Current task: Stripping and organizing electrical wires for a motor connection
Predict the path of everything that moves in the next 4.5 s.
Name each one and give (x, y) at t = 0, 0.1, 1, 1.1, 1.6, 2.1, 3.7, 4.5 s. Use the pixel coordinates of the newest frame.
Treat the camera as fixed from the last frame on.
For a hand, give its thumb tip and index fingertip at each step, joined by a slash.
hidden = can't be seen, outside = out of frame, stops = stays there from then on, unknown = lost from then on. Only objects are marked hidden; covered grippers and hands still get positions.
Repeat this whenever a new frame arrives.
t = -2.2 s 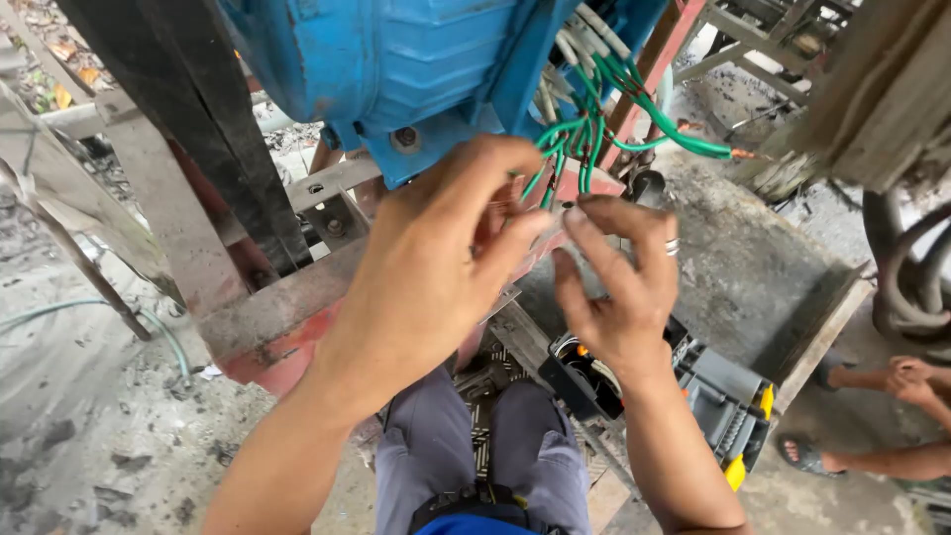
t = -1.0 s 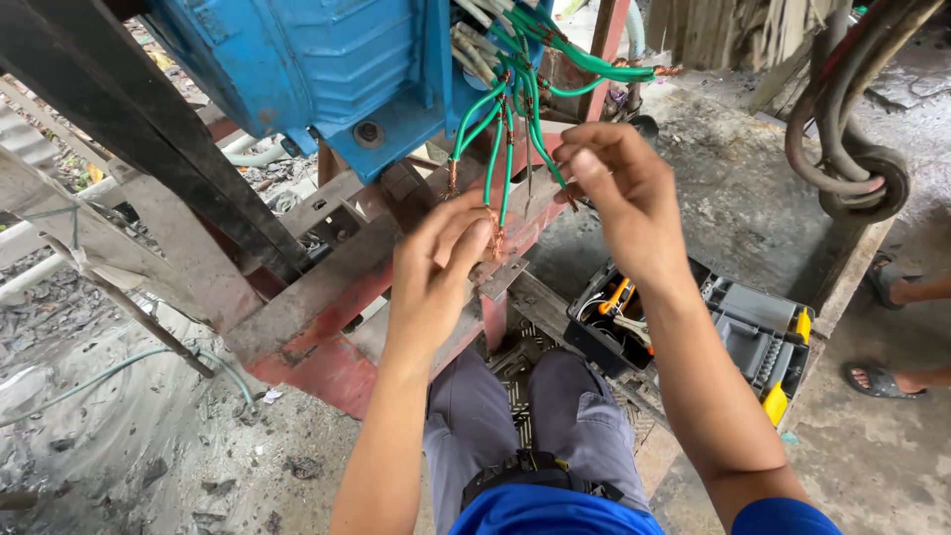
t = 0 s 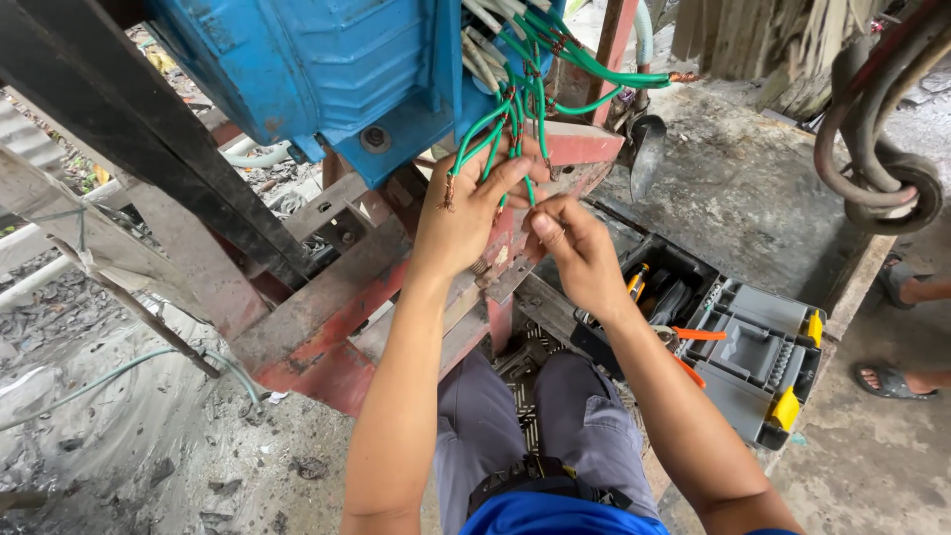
bunch of green wires with stripped copper ends: (519, 114) (517, 117) (517, 107) (516, 108) (509, 121) (515, 125) (556, 133) (617, 77)
left hand: (532, 158)/(541, 147) (526, 160)/(539, 147) (508, 156)/(523, 140) (511, 158)/(516, 129) (518, 159)/(530, 141) (515, 163)/(516, 139) (603, 63)/(573, 71) (639, 102)/(578, 38)
right hand: (536, 218)/(525, 227) (535, 225)/(523, 238) (592, 130)/(582, 127) (558, 129)/(553, 95) (548, 170)/(536, 157) (571, 157)/(560, 154) (645, 113)/(645, 70) (666, 71)/(651, 88)

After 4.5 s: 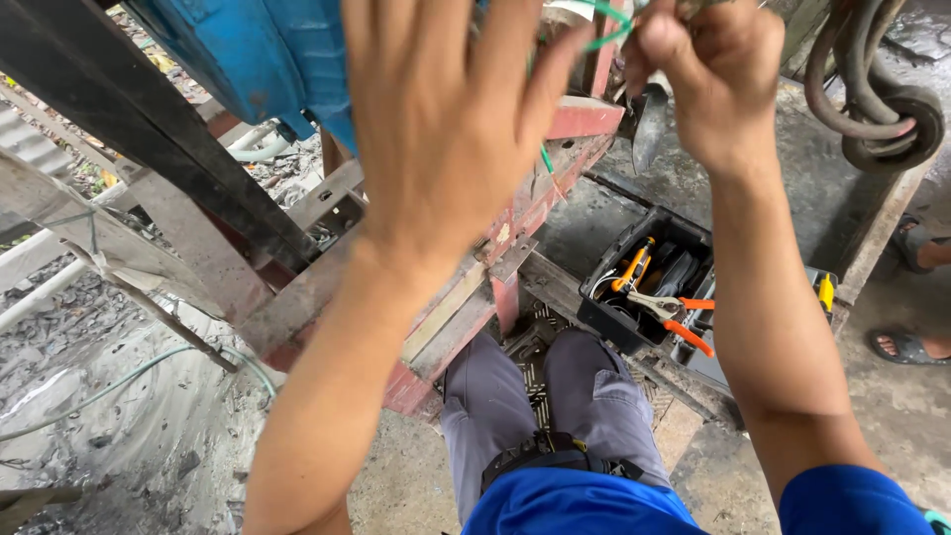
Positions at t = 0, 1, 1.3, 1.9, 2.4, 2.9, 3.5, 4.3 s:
bunch of green wires with stripped copper ends: (594, 30) (504, 10) (496, 11) (487, 82) (496, 87) (493, 82) (486, 84) (490, 68)
left hand: (617, 54)/outside (594, 90)/(596, 81) (593, 117)/(579, 95) (423, 134)/(419, 92) (493, 198)/(477, 159) (498, 192)/(474, 148) (426, 146)/(416, 135) (489, 181)/(512, 143)
right hand: (650, 26)/(638, 47) (599, 131)/(647, 69) (606, 115)/(621, 89) (651, 135)/(651, 105) (531, 161)/(531, 147) (529, 152)/(540, 134) (551, 153)/(553, 130) (538, 223)/(538, 187)

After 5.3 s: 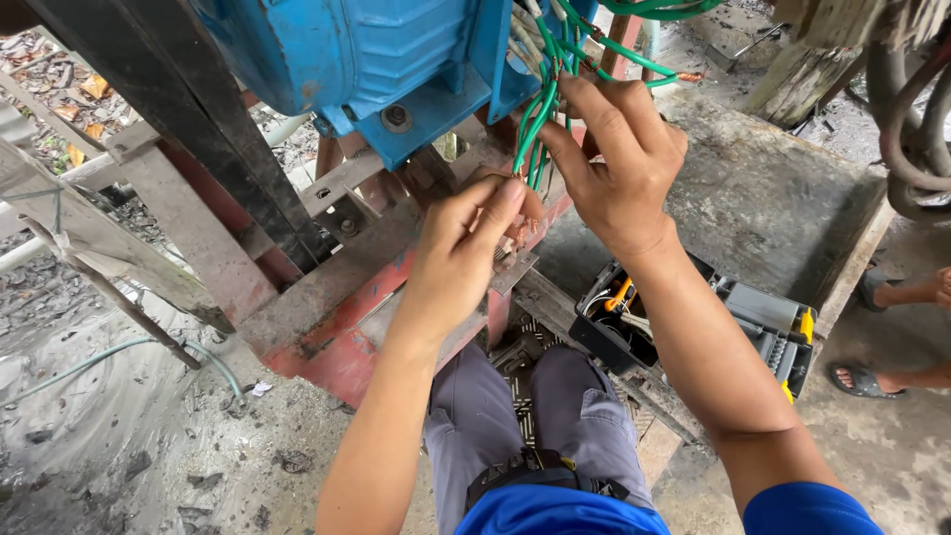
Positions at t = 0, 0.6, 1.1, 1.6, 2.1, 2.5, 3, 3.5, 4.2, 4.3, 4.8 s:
bunch of green wires with stripped copper ends: (553, 86) (556, 78) (557, 65) (564, 83) (548, 92) (553, 84) (557, 85) (554, 88) stops
left hand: (519, 185)/(534, 227) (505, 131)/(500, 161) (484, 144)/(486, 155) (527, 172)/(519, 164) (494, 157)/(501, 141) (528, 160)/(529, 144) (519, 160)/(526, 158) (517, 163)/(531, 169) (500, 155)/(515, 142) (500, 152)/(515, 137) (528, 163)/(537, 152)
right hand: (541, 119)/(568, 81) (569, 96)/(587, 70) (626, 20)/(615, 63) (594, 131)/(620, 93) (528, 182)/(525, 174) (528, 198)/(529, 191) (578, 104)/(593, 56) (573, 135)/(571, 145) (568, 138)/(567, 143) (563, 138)/(559, 146) (567, 155)/(552, 145)

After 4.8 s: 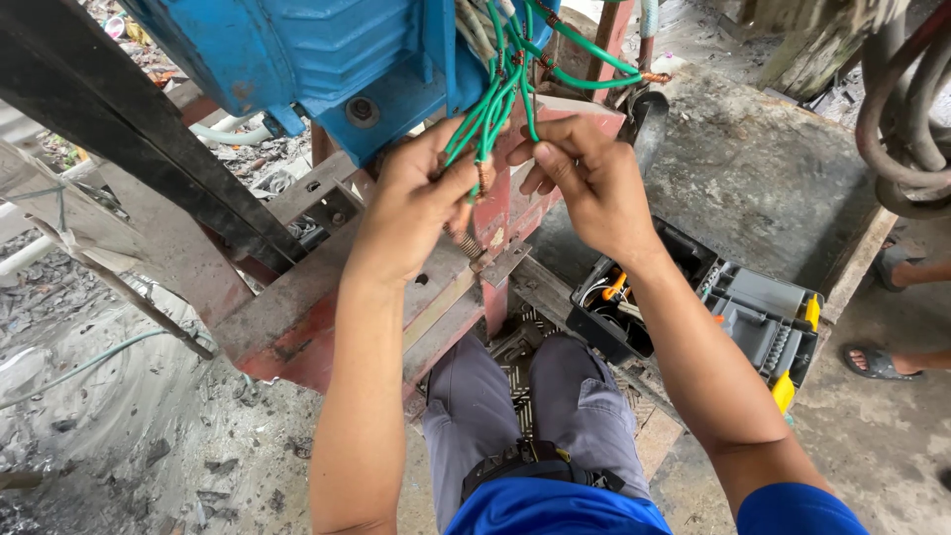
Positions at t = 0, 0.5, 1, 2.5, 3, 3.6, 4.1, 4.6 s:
bunch of green wires with stripped copper ends: (508, 83) (526, 80) (529, 73) (534, 71) stops
left hand: (495, 158)/(505, 146) (562, 139)/(547, 133) (551, 128)/(541, 130) (565, 140)/(543, 133) (556, 135)/(535, 129) (561, 153)/(533, 143) (556, 148)/(542, 134) (575, 148)/(546, 138)
right hand: (541, 147)/(524, 136) (568, 143)/(565, 118) (589, 141)/(608, 94) (579, 161)/(586, 141) (582, 154)/(580, 148) (572, 141)/(583, 146) (575, 128)/(579, 134) (597, 114)/(576, 126)

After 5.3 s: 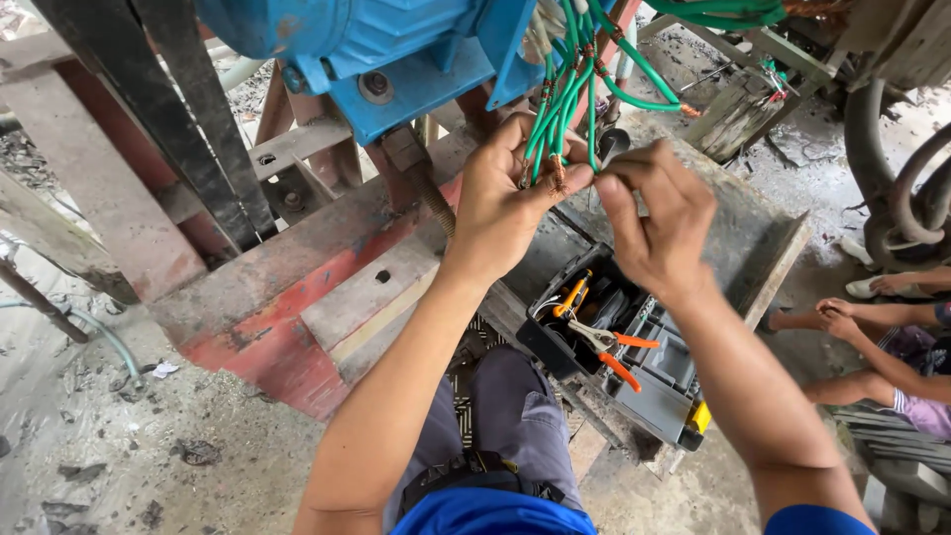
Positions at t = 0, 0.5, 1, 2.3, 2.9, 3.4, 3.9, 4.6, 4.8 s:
bunch of green wires with stripped copper ends: (575, 86) (571, 88) (569, 81) (567, 90) (568, 89) (559, 91) stops
left hand: (592, 167)/(564, 144) (591, 168)/(562, 149) (578, 166)/(554, 151) (591, 169)/(567, 153) (580, 176)/(557, 159) (573, 172)/(550, 158) (473, 157)/(466, 152) (462, 156)/(461, 142) (463, 160)/(460, 142)
right hand: (602, 176)/(599, 182) (599, 183)/(620, 156) (628, 170)/(593, 190) (618, 165)/(604, 202) (591, 190)/(601, 174) (600, 187)/(574, 214) (657, 122)/(656, 143) (649, 125)/(646, 129) (630, 144)/(621, 145)

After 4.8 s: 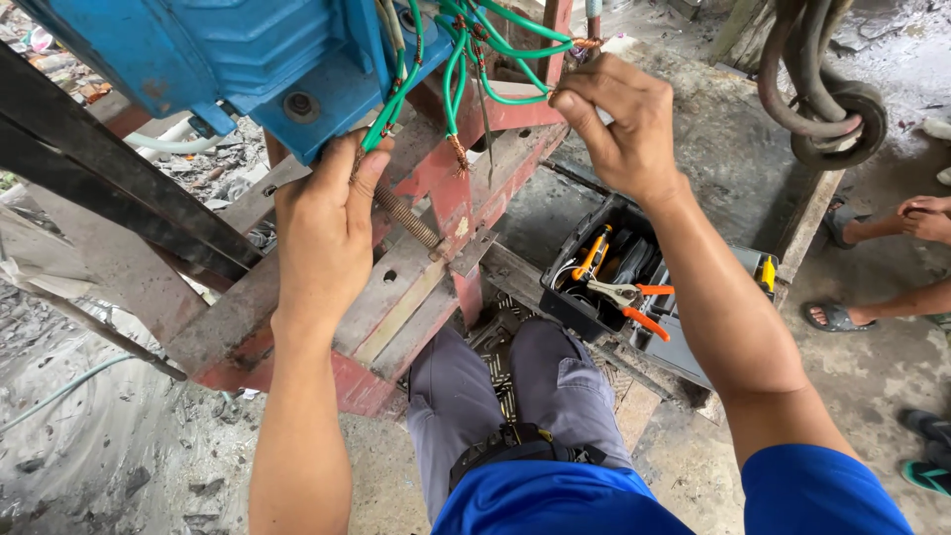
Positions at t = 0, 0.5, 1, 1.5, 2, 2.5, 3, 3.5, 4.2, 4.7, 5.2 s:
bunch of green wires with stripped copper ends: (464, 59) (454, 75) (459, 73) (459, 72) (463, 69) (468, 68) (474, 66) (477, 77) (478, 67) (475, 57) (469, 48)
left hand: (380, 157)/(380, 140) (429, 160)/(433, 150) (349, 158)/(448, 135) (400, 155)/(443, 100) (414, 182)/(435, 141) (443, 164)/(445, 130) (480, 151)/(487, 123) (445, 149)/(462, 118) (447, 146)/(450, 139) (439, 129)/(438, 133) (434, 135)/(434, 131)
right hand: (556, 96)/(554, 98) (497, 145)/(489, 148) (485, 146)/(518, 129) (509, 134)/(526, 148) (528, 127)/(536, 97) (497, 193)/(488, 170) (481, 166)/(481, 145) (507, 143)/(504, 140) (457, 210)/(467, 200) (532, 118)/(538, 112) (502, 95)/(505, 69)

